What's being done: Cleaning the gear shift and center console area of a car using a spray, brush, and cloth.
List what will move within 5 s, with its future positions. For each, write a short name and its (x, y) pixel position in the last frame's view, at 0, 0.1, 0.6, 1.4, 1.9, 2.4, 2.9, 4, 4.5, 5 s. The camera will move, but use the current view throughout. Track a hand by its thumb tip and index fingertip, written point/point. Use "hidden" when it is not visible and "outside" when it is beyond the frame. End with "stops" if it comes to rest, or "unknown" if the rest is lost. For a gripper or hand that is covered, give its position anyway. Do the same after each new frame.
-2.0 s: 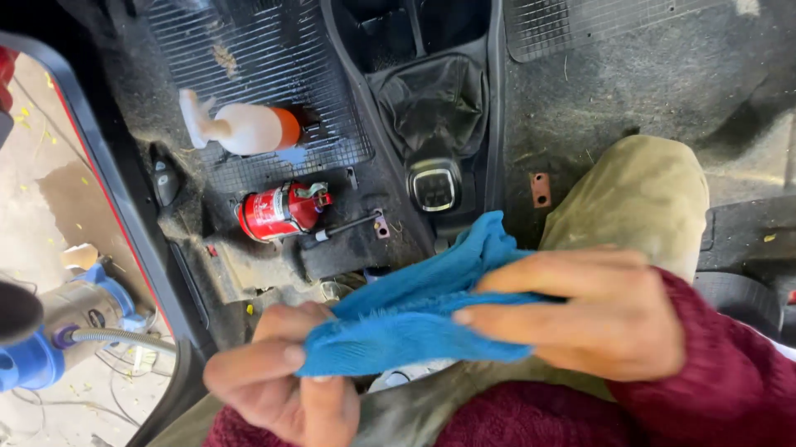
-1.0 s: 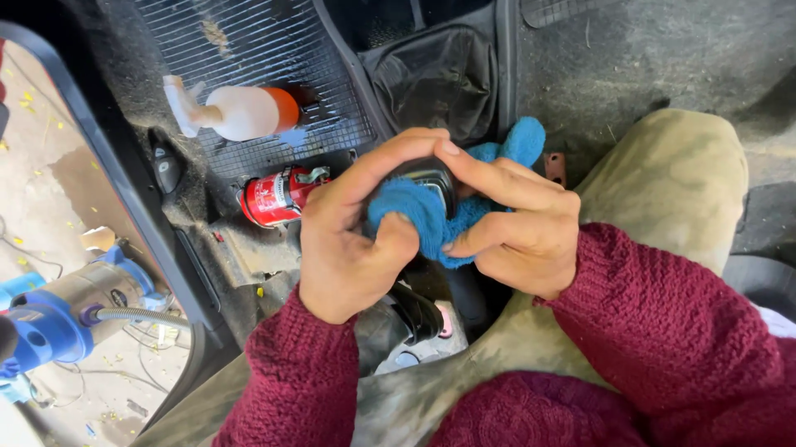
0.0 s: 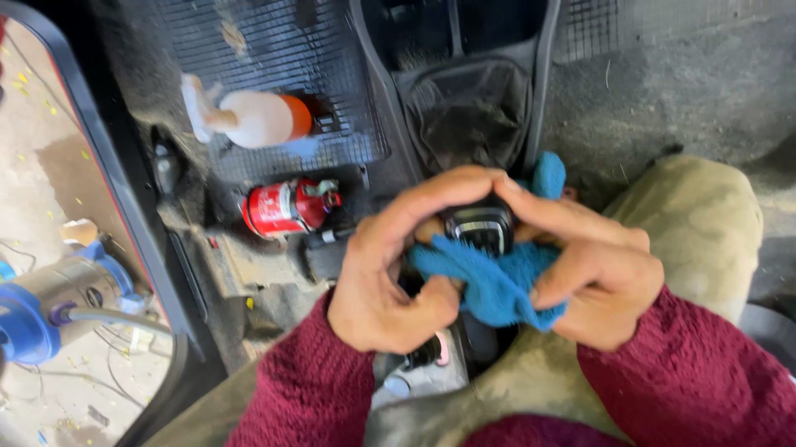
blue microfiber cloth: (495, 276) (491, 281) (471, 208) (482, 273) (509, 310) (458, 280) (483, 322) (631, 267) (636, 263) (633, 270)
thin black detailing brush: (333, 235) (333, 235) (333, 235) (333, 235) (333, 235) (333, 235) hidden outside outside (386, 401)
black gear shift lever with chrome-trimmed knob: (479, 228) (477, 236) (447, 229) (465, 250) (479, 266) (489, 259) (525, 273) (505, 269) (510, 274) (515, 280)
left hand: (439, 280)/(470, 198) (426, 278)/(466, 198) (420, 234)/(440, 196) (433, 303)/(461, 231) (463, 292)/(469, 302) (318, 224)/(345, 201) (346, 247)/(349, 231) (519, 412)/(563, 425) (543, 359)/(610, 362) (473, 338)/(480, 322)
right hand: (510, 299)/(545, 295) (510, 297)/(550, 294) (547, 305)/(570, 307) (481, 277)/(474, 197) (482, 315)/(466, 209) (492, 307)/(463, 210) (464, 262)/(499, 223) (468, 291)/(486, 250) (466, 282)/(491, 250) (458, 285)/(489, 248)

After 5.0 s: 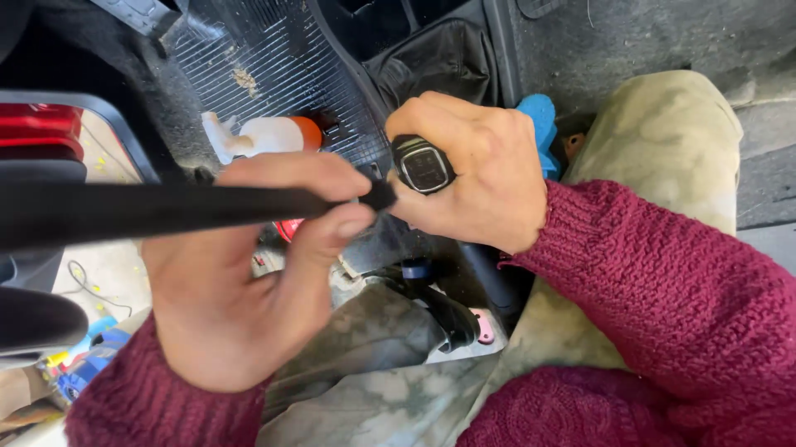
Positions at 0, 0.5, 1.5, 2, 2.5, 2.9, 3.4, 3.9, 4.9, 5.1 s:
blue microfiber cloth: (539, 130) (418, 200) (548, 136) (548, 132) (545, 153) (546, 127) (542, 124) (549, 117) (570, 124) (568, 128)
thin black detailing brush: (199, 209) (369, 280) hidden hidden hidden hidden hidden hidden hidden hidden
blue scrub brush: (417, 268) (417, 268) (390, 248) (404, 209) (390, 284) (410, 278) (379, 246) (395, 235) (357, 126) (402, 191)
black gear shift lever with chrome-trimmed knob: (423, 166) (436, 130) (406, 145) (413, 158) (419, 170) (427, 144) (425, 146) (424, 148) (401, 148) (407, 151)
left hand: (354, 205)/(339, 178) (376, 265)/(359, 239) (372, 333)/(389, 287) (396, 305)/(396, 253) (387, 304)/(390, 261) (421, 332)/(397, 288) (442, 289)/(356, 247) (465, 279)/(389, 213) (436, 168)/(374, 93) (468, 204)/(411, 147)
right hand: (382, 189)/(396, 145) (415, 106)/(410, 123) (397, 162)/(405, 139) (393, 192)/(396, 171) (389, 175)/(397, 150) (390, 150)/(403, 135) (386, 151)/(400, 123) (389, 158)/(403, 125) (409, 148)/(404, 104) (407, 142)/(406, 93)

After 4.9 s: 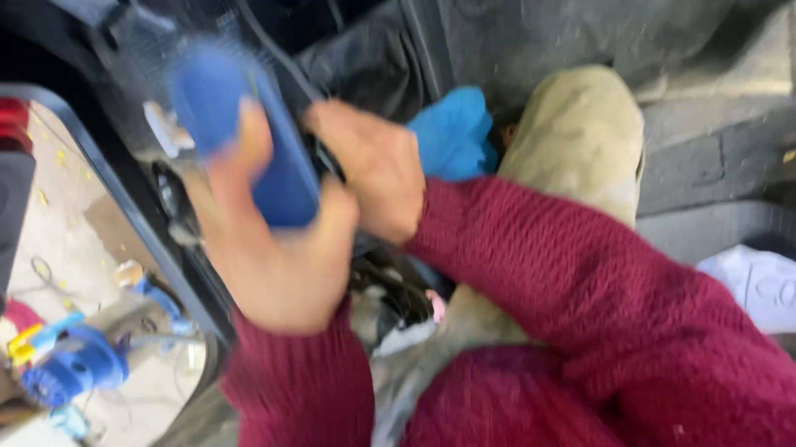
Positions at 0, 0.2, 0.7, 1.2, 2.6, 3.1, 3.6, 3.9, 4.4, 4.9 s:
blue microfiber cloth: (453, 132) (452, 135) (453, 135) (458, 142) (350, 234) (367, 215) (480, 240) (596, 350) (488, 256) (434, 223)
spray bottle with orange liquid: (165, 129) (165, 129) (165, 129) (165, 129) (165, 129) (165, 129) (165, 129) (223, 168) (224, 292) (243, 278)
blue scrub brush: (246, 137) (288, 191) (302, 138) (335, 154) (275, 269) stops
black gear shift lever with chrome-trimmed knob: (323, 158) (329, 162) hidden hidden hidden hidden hidden (292, 190) stops
left hand: (327, 172)/(252, 108) (356, 201)/(281, 152) (369, 220)/(306, 152) (358, 244)/(358, 165) (301, 221)/(274, 211) (181, 171)/(155, 167) (212, 159)/(163, 145) (227, 168)/(208, 146) (301, 279)/(276, 237) (315, 260)/(294, 242)
right hand: (318, 156)/(305, 118) (316, 151)/(306, 108) (321, 162)/(305, 121) (330, 164)/(324, 141) (250, 184)/(314, 176) (253, 136)/(303, 129) (421, 33)/(442, 62) (637, 134)/(605, 160) (644, 143)/(550, 197) (504, 177)/(487, 150)

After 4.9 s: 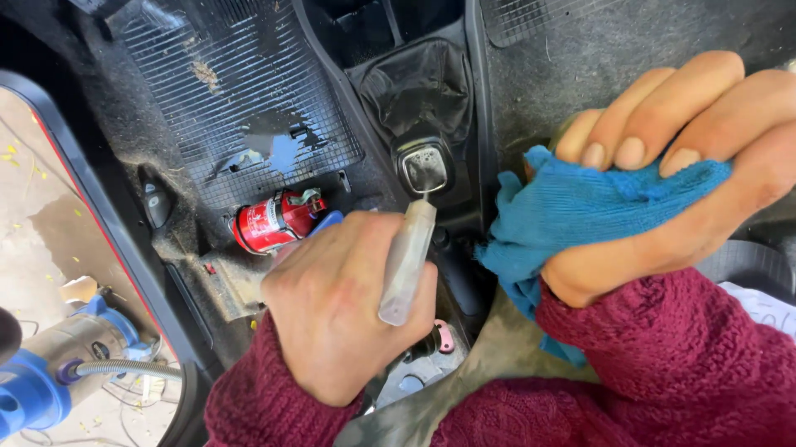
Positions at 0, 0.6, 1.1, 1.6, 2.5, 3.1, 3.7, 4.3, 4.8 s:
blue microfiber cloth: (585, 217) (540, 153) (459, 245) (459, 181) (523, 219) (519, 162) (470, 128) (498, 121) (473, 114)
spray bottle with orange liquid: (405, 267) (365, 245) (314, 245) (292, 259) (319, 290) (356, 258) (343, 278) (377, 286) (387, 221)
left hand: (413, 257)/(401, 234) (374, 240)/(368, 219) (299, 237)/(299, 220) (271, 237)/(274, 216) (354, 278)/(347, 244) (385, 254)/(384, 223) (367, 247)/(366, 225) (379, 243)/(380, 217) (401, 240)/(402, 201)
right hand: (728, 165)/(648, 144) (309, 163)/(355, 156) (309, 145)/(374, 155) (352, 81)/(392, 87) (557, 263)/(562, 243) (516, 225)/(534, 216) (448, 180)/(434, 191) (474, 150)/(432, 107) (487, 149)/(444, 98)

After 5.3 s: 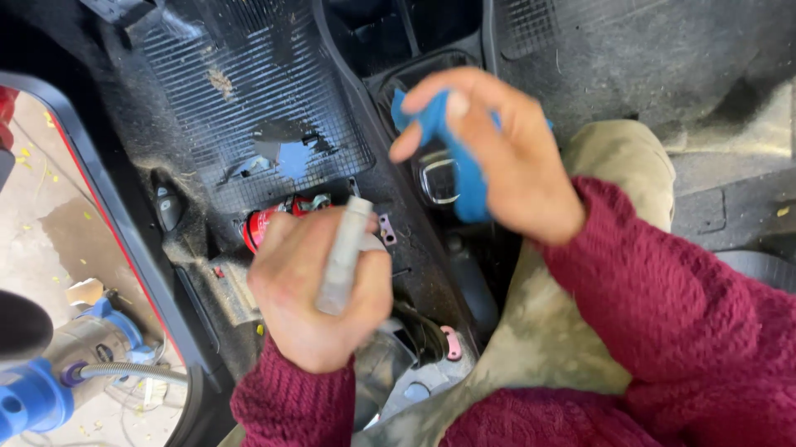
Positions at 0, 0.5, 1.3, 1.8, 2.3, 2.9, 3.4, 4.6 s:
blue microfiber cloth: (458, 155) (567, 102) (474, 122) (552, 163) (526, 349) (367, 229) (377, 198) (435, 247)
spray bottle with orange liquid: (351, 255) (250, 288) (292, 341) (299, 350) stops
black gear shift lever with chrome-trimmed knob: (439, 179) (439, 179) (439, 179) (439, 179) (439, 179) (395, 204) hidden hidden
left hand: (366, 249)/(363, 221) (227, 295)/(217, 268) (276, 361)/(256, 344) (312, 326)/(299, 310) (495, 398)/(486, 367) (393, 201)/(347, 179) (407, 198)/(359, 164) (470, 224)/(480, 192)
right hand: (449, 95)/(414, 94) (619, 78)/(577, 39) (379, 172)/(364, 138) (683, 145)/(641, 101) (622, 218)/(604, 194) (380, 216)/(382, 185) (394, 202)/(392, 171) (444, 244)/(442, 224)

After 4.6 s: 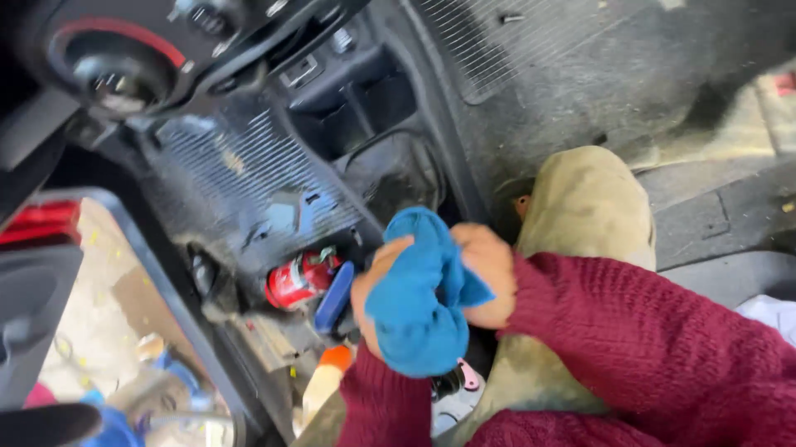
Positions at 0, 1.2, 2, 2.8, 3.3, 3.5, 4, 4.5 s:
blue microfiber cloth: (420, 292) (406, 392) (342, 156) (368, 333) (318, 169) (330, 164) (367, 131) (384, 140)
left hand: (436, 276)/(439, 248) outside/(402, 428) (361, 174)/(353, 142) (348, 295)/(366, 261) (333, 160)/(331, 141) (336, 177)/(330, 154) (362, 143)/(375, 125) (413, 171)/(415, 162)
right hand: (439, 282)/(434, 265) (503, 386)/(493, 367) (477, 208)/(490, 185) (453, 218)/(449, 199) (400, 176)/(403, 148) (420, 166)/(426, 134) (474, 132)/(491, 107) (492, 128)/(507, 103)

